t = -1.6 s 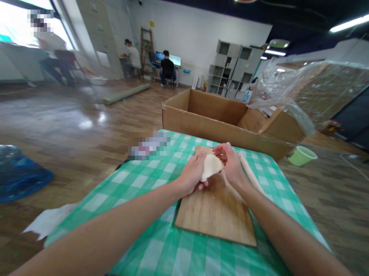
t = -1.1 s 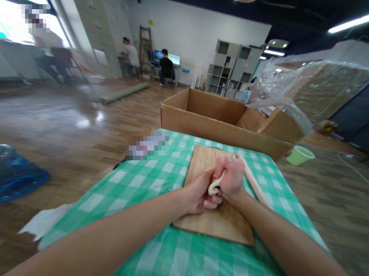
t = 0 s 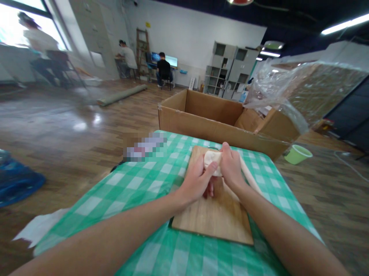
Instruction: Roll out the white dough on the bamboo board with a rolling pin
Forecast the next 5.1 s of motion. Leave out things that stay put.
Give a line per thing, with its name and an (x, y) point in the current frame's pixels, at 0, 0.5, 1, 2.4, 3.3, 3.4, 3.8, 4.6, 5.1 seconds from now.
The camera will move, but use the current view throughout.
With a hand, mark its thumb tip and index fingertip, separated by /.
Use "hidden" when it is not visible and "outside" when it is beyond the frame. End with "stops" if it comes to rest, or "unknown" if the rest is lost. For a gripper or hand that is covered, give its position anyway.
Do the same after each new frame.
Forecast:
white dough: (213, 163) (211, 154) (215, 175) (218, 180) stops
pale wooden rolling pin: (250, 178) (250, 178) (250, 178) (216, 183) (217, 174) (218, 176) (220, 184) (217, 186) (216, 172)
left hand: (217, 162)/(216, 165) (212, 153)/(208, 154) (204, 182)/(215, 169) (210, 164)/(210, 162) (206, 164)/(205, 166) (208, 164)/(207, 165) (211, 174)/(208, 172) (213, 196)/(209, 172) (211, 161)/(206, 161)
right hand: (224, 142)/(219, 159) (221, 139)/(215, 159) (234, 181)/(221, 178) (233, 193)/(231, 188) unknown

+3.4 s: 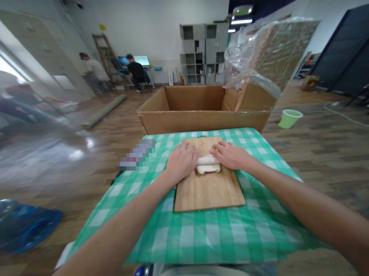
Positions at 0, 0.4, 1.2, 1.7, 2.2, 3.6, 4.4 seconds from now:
pale wooden rolling pin: (206, 160) (208, 167) (206, 169) (204, 157) (205, 150) (211, 178) (205, 160)
left hand: (196, 153)/(196, 154) (199, 161)/(199, 159) (205, 178)/(199, 159) (199, 149)/(196, 150) (196, 144)/(195, 145) (212, 191)/(205, 169) (198, 161)/(197, 155)
right hand: (212, 155)/(211, 153) (216, 162)/(214, 154) (216, 172)/(214, 157) (207, 150)/(209, 149) (204, 139)/(204, 142) (215, 191)/(212, 166) (217, 150)/(218, 151)

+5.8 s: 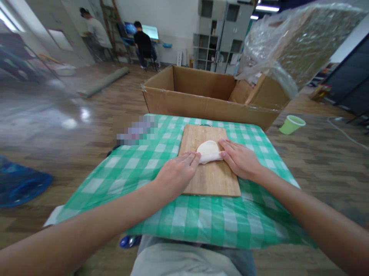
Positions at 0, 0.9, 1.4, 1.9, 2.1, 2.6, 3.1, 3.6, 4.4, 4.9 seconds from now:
pale wooden rolling pin: (209, 157) (205, 145) (203, 138) (204, 138) (204, 138) (203, 136) (204, 136) (203, 136) (204, 138) (205, 140)
left hand: (190, 166)/(200, 158) (203, 139)/(197, 134) (200, 134)/(199, 133) (199, 133)/(200, 133) (199, 132)/(201, 132) (199, 131)/(199, 132) (201, 126)/(199, 125) (200, 130)/(200, 129) (203, 133)/(201, 132) (206, 137)/(197, 139)
right hand: (222, 153)/(219, 143) (209, 134)/(209, 137) (204, 127)/(207, 132) (208, 134)/(204, 129) (208, 133)/(205, 128) (208, 129)/(207, 127) (212, 129)/(211, 126) (210, 130)/(209, 128) (208, 132)/(208, 132) (209, 135)/(208, 132)

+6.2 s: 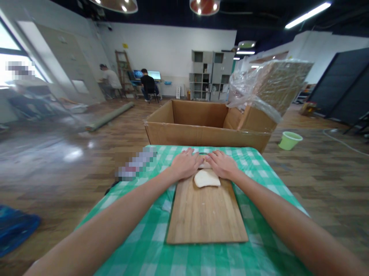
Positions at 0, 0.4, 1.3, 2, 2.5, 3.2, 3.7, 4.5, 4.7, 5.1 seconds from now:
pale wooden rolling pin: (204, 165) (204, 171) (207, 172) (207, 178) (209, 180) (209, 181) (210, 181) (206, 172) (207, 174) (210, 182)
left hand: (202, 162)/(201, 159) (206, 173)/(198, 169) (197, 175)/(202, 170) (194, 186)/(203, 179) (204, 178)/(203, 173) (206, 179)/(205, 169) (206, 178)/(206, 167) (203, 164)/(204, 160) (205, 169)/(204, 164) (208, 179)/(205, 173)
right hand: (207, 161)/(206, 159) (208, 167)/(207, 164) (214, 166)/(212, 164) (214, 177)/(210, 169) (215, 183)/(211, 170) (214, 184)/(212, 169) (213, 186)/(211, 168) (212, 162)/(212, 163) (212, 166)/(212, 167) (214, 184)/(215, 168)

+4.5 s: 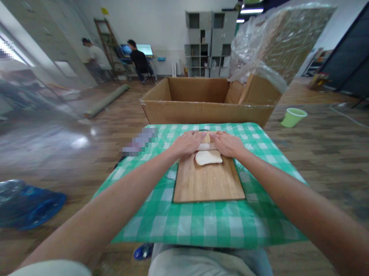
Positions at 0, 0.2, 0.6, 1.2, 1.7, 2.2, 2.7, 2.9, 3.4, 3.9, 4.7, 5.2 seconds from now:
pale wooden rolling pin: (206, 146) (207, 148) (210, 154) (210, 156) (209, 150) (208, 148) (210, 154) (209, 157) (210, 160) (206, 149) (207, 150) (208, 157)
left hand: (203, 139)/(204, 136) (205, 143)/(204, 139) (208, 151)/(205, 146) (210, 163)/(203, 147) (206, 146)/(204, 140) (206, 138)/(200, 135) (203, 156)/(201, 142) (204, 167)/(201, 148) (204, 175)/(202, 152) (199, 142)/(200, 136) (204, 145)/(200, 137) (205, 166)/(201, 149)
right hand: (211, 136)/(211, 138) (212, 140)/(211, 141) (214, 154)/(215, 142) (212, 170)/(215, 148) (213, 148)/(212, 139) (211, 140)/(210, 135) (212, 164)/(214, 144) (213, 172)/(215, 148) (215, 182)/(215, 152) (210, 149)/(210, 135) (210, 151)/(212, 138) (212, 177)/(215, 150)

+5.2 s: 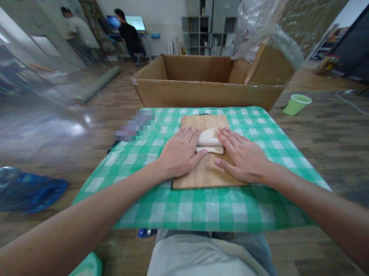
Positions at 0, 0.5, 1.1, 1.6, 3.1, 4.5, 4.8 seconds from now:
pale wooden rolling pin: (209, 142) (210, 149) (210, 152) (208, 143) (206, 142) (209, 158) (211, 163)
left hand: (206, 152)/(202, 133) (201, 170)/(202, 143) (200, 179)/(202, 148) (201, 159)/(201, 136) (197, 149)/(199, 134) (201, 192)/(201, 158) (198, 203)/(202, 170)
right hand: (214, 163)/(217, 134) (217, 186)/(217, 147) (221, 189)/(218, 150) (218, 152)/(214, 134) (213, 142)/(212, 128) (219, 186)/(218, 151) (224, 202)/(220, 162)

